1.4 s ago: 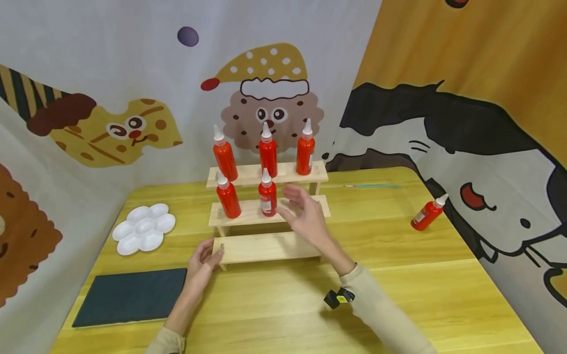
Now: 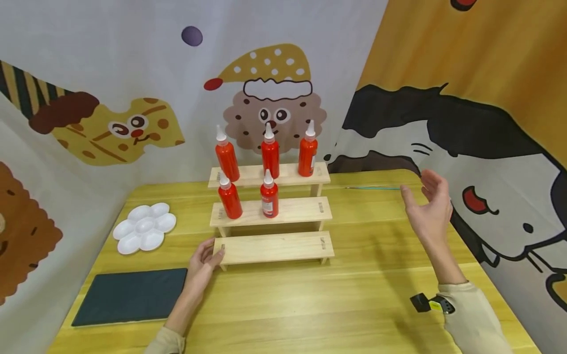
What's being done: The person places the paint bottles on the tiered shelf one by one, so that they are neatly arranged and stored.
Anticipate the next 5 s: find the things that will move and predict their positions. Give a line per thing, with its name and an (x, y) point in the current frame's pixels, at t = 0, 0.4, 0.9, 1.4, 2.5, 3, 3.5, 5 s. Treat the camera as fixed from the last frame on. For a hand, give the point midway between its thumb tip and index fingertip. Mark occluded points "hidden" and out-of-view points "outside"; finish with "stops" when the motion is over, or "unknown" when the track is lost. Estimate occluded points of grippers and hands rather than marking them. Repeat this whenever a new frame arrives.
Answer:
red paint bottle: (430, 217) (430, 217) (430, 217) (429, 217) (430, 216) (424, 215) (419, 205) (338, 189)
right hand: (418, 178) (459, 184) (475, 207) (447, 216) (428, 221) (421, 216) (413, 204) (330, 193)

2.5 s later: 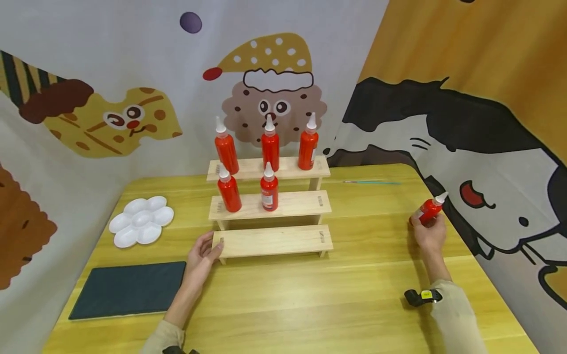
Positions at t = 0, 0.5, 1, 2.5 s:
red paint bottle: (429, 210) (423, 209) (419, 200) (339, 183)
right hand: (426, 216) (419, 211) (412, 199) (330, 187)

